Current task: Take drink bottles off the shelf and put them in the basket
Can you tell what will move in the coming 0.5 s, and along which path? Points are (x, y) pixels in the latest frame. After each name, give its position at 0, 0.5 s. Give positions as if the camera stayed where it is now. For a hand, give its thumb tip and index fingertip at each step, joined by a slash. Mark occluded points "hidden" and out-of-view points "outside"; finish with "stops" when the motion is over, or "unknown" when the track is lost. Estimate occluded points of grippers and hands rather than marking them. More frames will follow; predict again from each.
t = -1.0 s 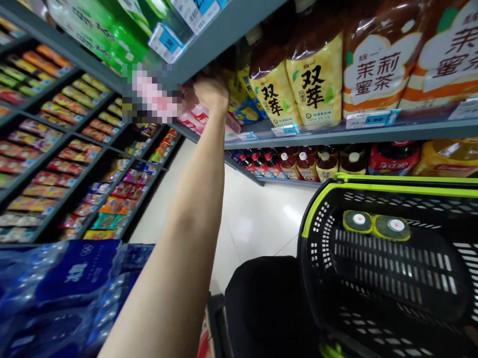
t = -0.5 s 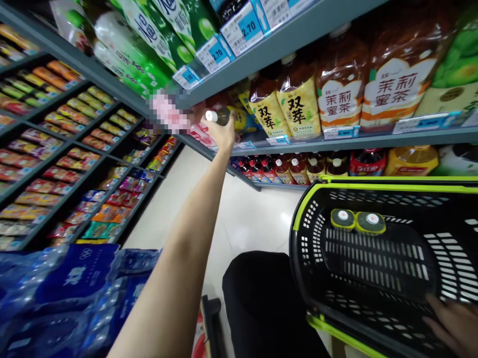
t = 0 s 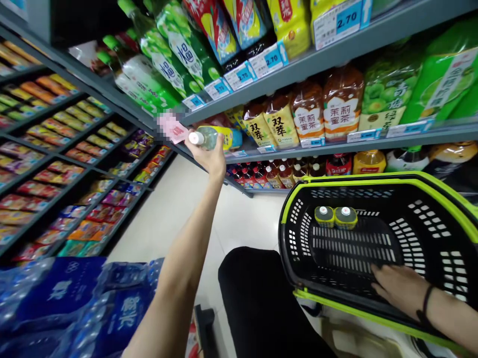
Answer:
yellow and blue lemon water bottle: (217, 138) (336, 220)
left hand: (222, 136)/(197, 131) (344, 196)/(328, 179)
right hand: (375, 278)/(369, 273) (360, 214)/(339, 216)

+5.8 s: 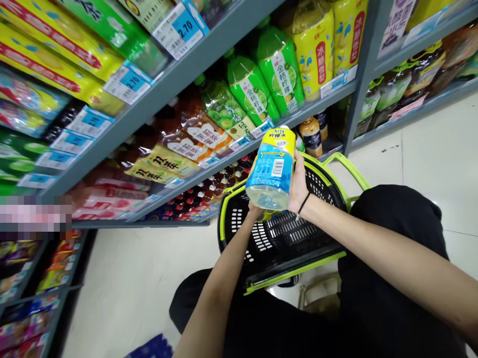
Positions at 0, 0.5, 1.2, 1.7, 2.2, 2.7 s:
yellow and blue lemon water bottle: (271, 173) (266, 176) (241, 220) (241, 215) (249, 217) (255, 230)

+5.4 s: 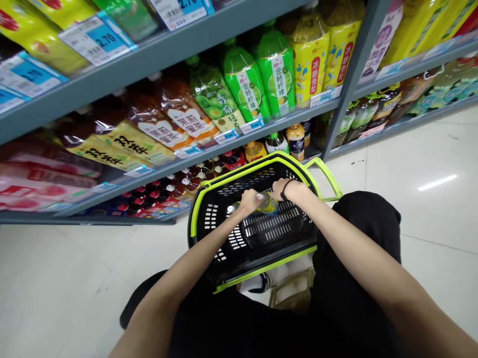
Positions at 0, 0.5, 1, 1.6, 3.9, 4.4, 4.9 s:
yellow and blue lemon water bottle: (49, 149) (49, 149) (49, 149) (49, 149) hidden outside (171, 249)
left hand: (267, 197)/(260, 200) (274, 199)/(270, 192) (265, 200)/(262, 195) (248, 193)/(244, 194) unknown
right hand: (269, 199)/(276, 192) (263, 201)/(270, 195) (264, 204)/(273, 195) (278, 202)/(284, 202) unknown

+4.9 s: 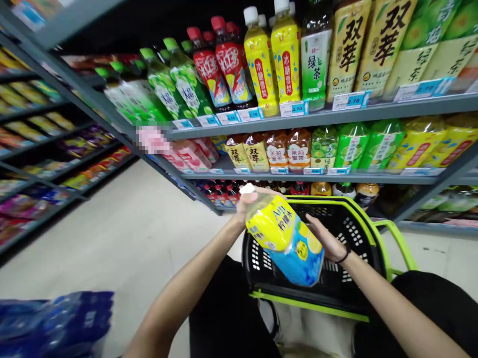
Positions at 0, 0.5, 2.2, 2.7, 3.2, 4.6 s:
yellow and blue lemon water bottle: (285, 237) (297, 227) (304, 230) (305, 231) (297, 230) (290, 241)
left hand: (258, 194)/(273, 196) (295, 210)/(297, 192) (299, 232)/(299, 197) (319, 256)/(310, 213) (305, 237)/(297, 206) (276, 224)/(304, 208)
right hand: (302, 216)/(291, 232) (305, 236)/(302, 233) (318, 218)/(307, 227) unknown

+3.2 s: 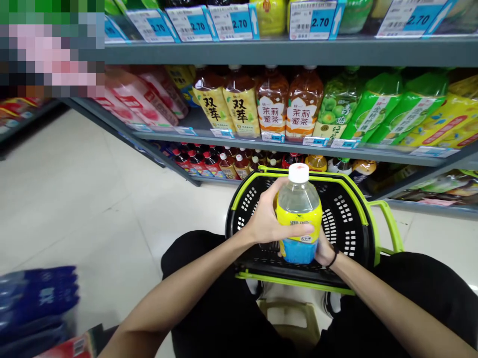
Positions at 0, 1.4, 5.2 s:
yellow and blue lemon water bottle: (299, 219) (284, 233) (310, 212)
left hand: (315, 232)/(300, 187) (276, 216)/(307, 189) (218, 80)/(189, 81)
right hand: (308, 209)/(285, 213) (285, 294)/(273, 244) unknown

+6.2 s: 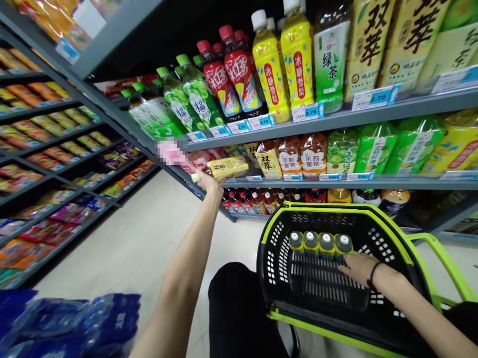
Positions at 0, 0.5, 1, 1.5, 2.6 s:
tea bottle with pale yellow label: (223, 169) (297, 226) (317, 240) (312, 238) (323, 250)
left hand: (203, 162)/(210, 163) (267, 194)/(288, 196) (283, 196)/(306, 203) (295, 207)/(299, 203) (334, 253)/(313, 210)
right hand: (340, 265)/(344, 266) (337, 222)/(326, 233) (336, 239)/(328, 240) (326, 243)/(326, 241) (338, 233)/(319, 234)

